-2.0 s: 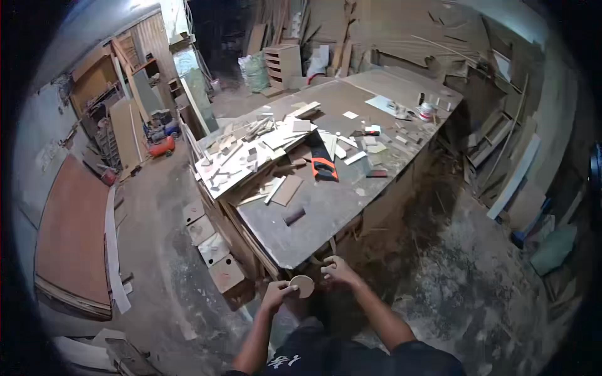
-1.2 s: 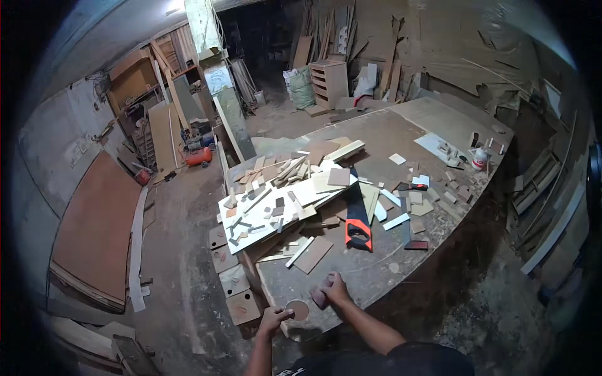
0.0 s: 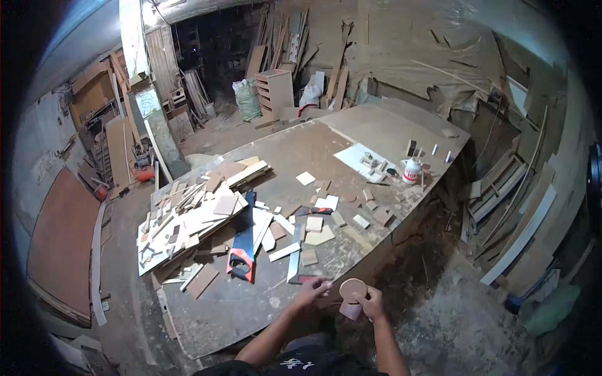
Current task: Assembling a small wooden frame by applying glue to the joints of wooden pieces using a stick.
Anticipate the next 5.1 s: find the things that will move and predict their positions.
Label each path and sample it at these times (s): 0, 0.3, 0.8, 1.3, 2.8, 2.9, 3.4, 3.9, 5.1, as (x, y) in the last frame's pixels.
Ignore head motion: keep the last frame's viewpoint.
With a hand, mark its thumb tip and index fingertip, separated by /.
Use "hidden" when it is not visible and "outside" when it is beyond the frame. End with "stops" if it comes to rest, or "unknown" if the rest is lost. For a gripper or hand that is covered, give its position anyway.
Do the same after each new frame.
light wooden disc: (354, 290) (373, 267) (364, 236) (368, 226) (428, 242) (434, 234) (453, 227) (445, 227) (432, 213)
curled reddish sandpaper: (351, 309) (368, 279) (359, 239) (359, 227) (442, 224) (446, 220) (451, 204) (455, 200) (432, 166)
left hand: (332, 287)/(333, 282) (334, 268)/(334, 265) (333, 222)/(331, 220) (335, 211)/(332, 202) (429, 220)/(431, 221) (438, 220)/(438, 223) (446, 217)/(440, 220) (450, 216)/(445, 210) (432, 180)/(425, 178)
right hand: (354, 295)/(355, 290) (374, 267)/(373, 266) (366, 229)/(364, 227) (371, 219)/(368, 216) (442, 231)/(438, 226) (448, 227)/(448, 219) (466, 218)/(463, 218) (452, 217)/(455, 216) (432, 198)/(429, 197)

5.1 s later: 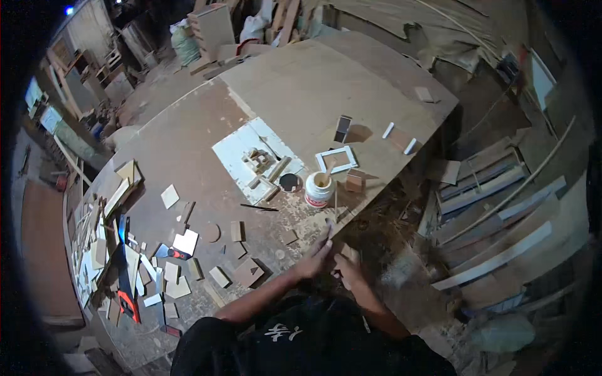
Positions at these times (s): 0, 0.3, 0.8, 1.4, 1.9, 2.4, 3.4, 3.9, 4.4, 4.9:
light wooden disc: (348, 255) (309, 242) (295, 243) (298, 257) (289, 242) (272, 233) (272, 233) hidden hidden hidden
curled reddish sandpaper: (325, 234) (293, 239) (289, 242) (289, 254) (251, 251) (232, 250) stops
black-faced disc: (290, 181) (290, 181) (290, 181) (290, 181) (290, 181) (290, 181) (278, 170) (275, 167) (267, 195) (272, 229)
left hand: (332, 243)/(328, 225) (300, 243)/(295, 230) (300, 250)/(294, 244) (299, 259)/(290, 253) (254, 253)/(247, 250) (232, 260)/(212, 264) (281, 210)/(271, 208) (285, 173)/(264, 172) (268, 200)/(272, 195) (269, 229)/(272, 226)
right hand: (338, 257)/(336, 249) (309, 235)/(308, 232) (299, 247)/(295, 237) (304, 263)/(300, 256) (288, 243)/(281, 228) (333, 123)/(332, 119) (285, 184)/(268, 168) (287, 178)/(263, 164) (282, 178)/(267, 173) (272, 174)/(270, 176)

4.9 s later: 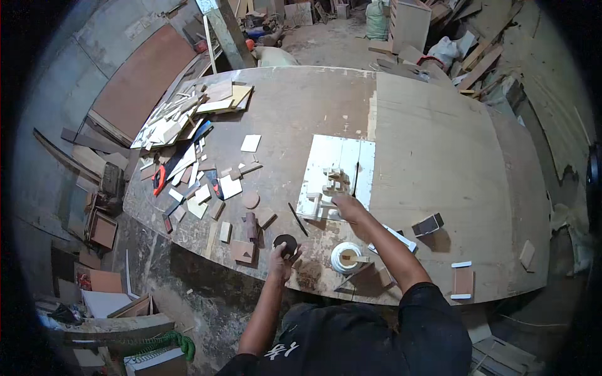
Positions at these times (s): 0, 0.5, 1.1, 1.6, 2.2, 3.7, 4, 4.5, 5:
black-faced disc: (285, 245) (284, 240) (318, 233) (323, 232) (322, 234) (331, 228) (332, 227) (311, 209) (348, 214)
fork-shaped wooden assembly: (320, 206) (320, 206) (325, 208) (326, 210) (324, 208) (328, 200) (332, 199) (368, 171) (373, 183)
left hand: (283, 243)/(291, 243) (282, 239)/(285, 240) (318, 233)/(308, 212) (323, 229)/(317, 212) (322, 231)/(317, 215) (332, 227)/(323, 193) (334, 226)/(326, 191) (311, 207)/(309, 198) (332, 217)/(340, 213)
right hand: (335, 204)/(334, 204) (344, 203)/(341, 191) (344, 219)/(338, 214) (339, 219)/(336, 215) (343, 215)/(336, 211) (338, 206)/(337, 193) (337, 203)/(334, 191) (358, 184)/(372, 165) (364, 202)/(380, 174)

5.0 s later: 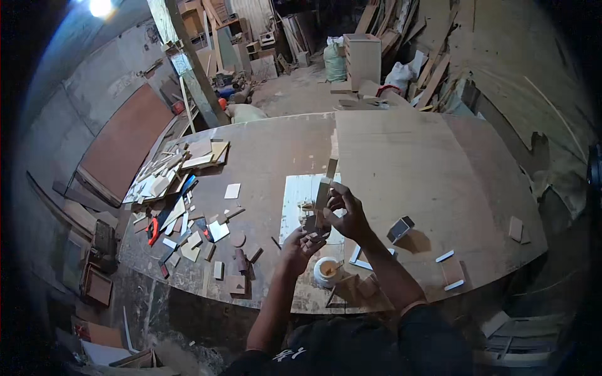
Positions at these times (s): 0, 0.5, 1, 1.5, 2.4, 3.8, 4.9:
black-faced disc: (317, 227) (342, 230) (364, 240) (321, 265) (304, 301) (361, 301) (362, 298)
fork-shaped wooden assembly: (325, 191) (371, 182) (406, 189) (382, 201) (336, 217) stops
small brown wooden stand: (368, 287) (368, 287) (368, 287) (368, 287) (368, 287) (368, 287) (393, 286)
left hand: (304, 232)/(312, 229) (333, 241)/(335, 228) (364, 256)/(359, 234) (315, 275)/(318, 254) (296, 303)/(299, 301) (357, 299)/(357, 296) (351, 300)/(349, 297)
right hand: (325, 210)/(331, 183) (364, 202)/(374, 175) (393, 211)/(408, 178) (377, 221)/(384, 199) (354, 233)/(357, 223) (379, 292)/(385, 282) (395, 286)/(399, 275)

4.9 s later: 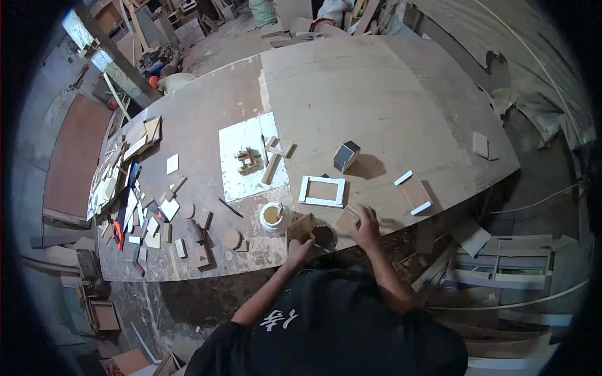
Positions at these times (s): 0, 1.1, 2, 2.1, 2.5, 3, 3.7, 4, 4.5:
L-shaped wooden piece: (299, 226) (301, 235) (313, 226) (313, 227) (311, 228) (298, 228) (294, 235) (299, 223) (309, 193)
left hand: (313, 242)/(310, 239) (289, 247)/(282, 245) (300, 250)/(301, 247) (301, 252)/(303, 247) (304, 258)/(307, 252) (291, 241)/(287, 234) (291, 227)/(291, 223) (290, 229)/(296, 227) (278, 231)/(284, 230)
right hand: (354, 219)/(355, 207) (314, 224)/(308, 219) (316, 223)/(316, 219) (315, 225)/(315, 220) (316, 230)/(314, 226) (317, 228)/(311, 219) (311, 228)/(310, 214) (318, 217)/(318, 205) (308, 204)/(302, 200)

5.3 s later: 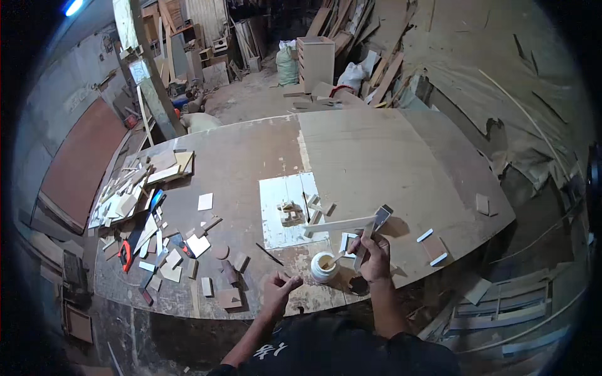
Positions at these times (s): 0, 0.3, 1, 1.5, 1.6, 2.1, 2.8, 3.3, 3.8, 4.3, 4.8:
L-shaped wooden piece: (362, 226) (319, 252) (386, 283) (444, 274) (448, 268) (460, 240) (450, 230) stops
left hand: (295, 277)/(290, 283) (267, 278)/(271, 283) (293, 292)/(295, 299) (369, 272)/(366, 262) (366, 265)/(359, 250) (363, 250)/(349, 235) (348, 257)/(332, 245) (344, 255)/(326, 243) (344, 252)/(329, 240) (344, 251)/(330, 239) (337, 252)/(329, 245)
right hand: (364, 239)/(356, 235) (327, 257)/(321, 259) (387, 294)/(383, 294) (444, 285)/(443, 281) (450, 280)/(449, 275) (461, 251)/(461, 247) (451, 239)/(450, 236) (449, 242)/(449, 238) (451, 241)/(450, 238) stops

